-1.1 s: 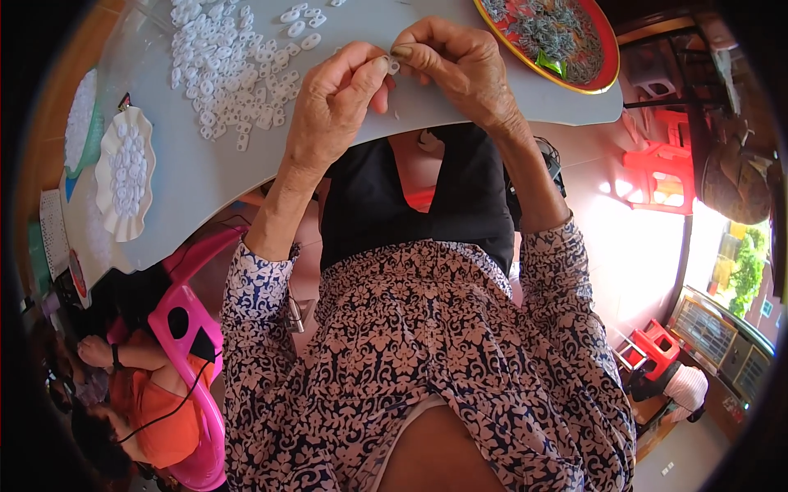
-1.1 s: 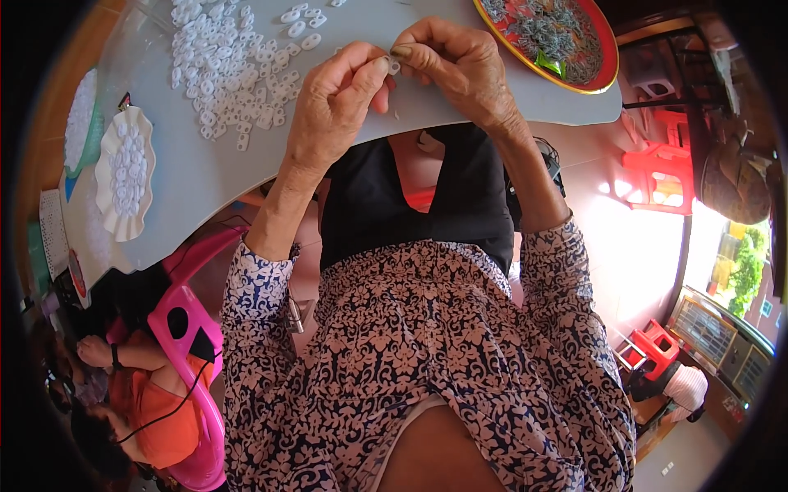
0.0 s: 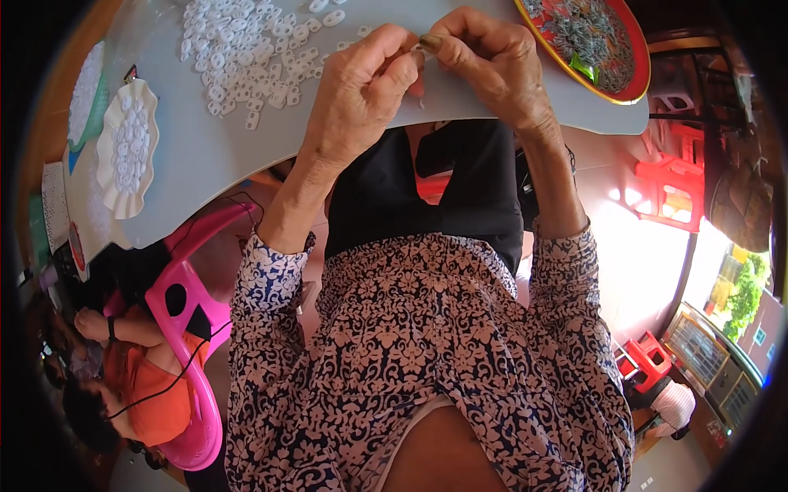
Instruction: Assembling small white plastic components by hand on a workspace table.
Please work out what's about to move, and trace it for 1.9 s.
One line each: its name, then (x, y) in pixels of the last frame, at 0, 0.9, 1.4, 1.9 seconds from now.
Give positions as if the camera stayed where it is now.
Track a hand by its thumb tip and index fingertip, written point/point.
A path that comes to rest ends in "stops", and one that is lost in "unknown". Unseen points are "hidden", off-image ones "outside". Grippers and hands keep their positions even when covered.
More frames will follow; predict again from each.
small white oval plastic piece: (419, 55) (416, 48) (325, 21) (330, 12)
left hand: (418, 54)/(418, 54) (415, 50)/(415, 58) (319, 30)/(325, 8) (321, 24)/(331, 7)
right hand: (428, 42)/(430, 48) (423, 38)/(420, 40) stops

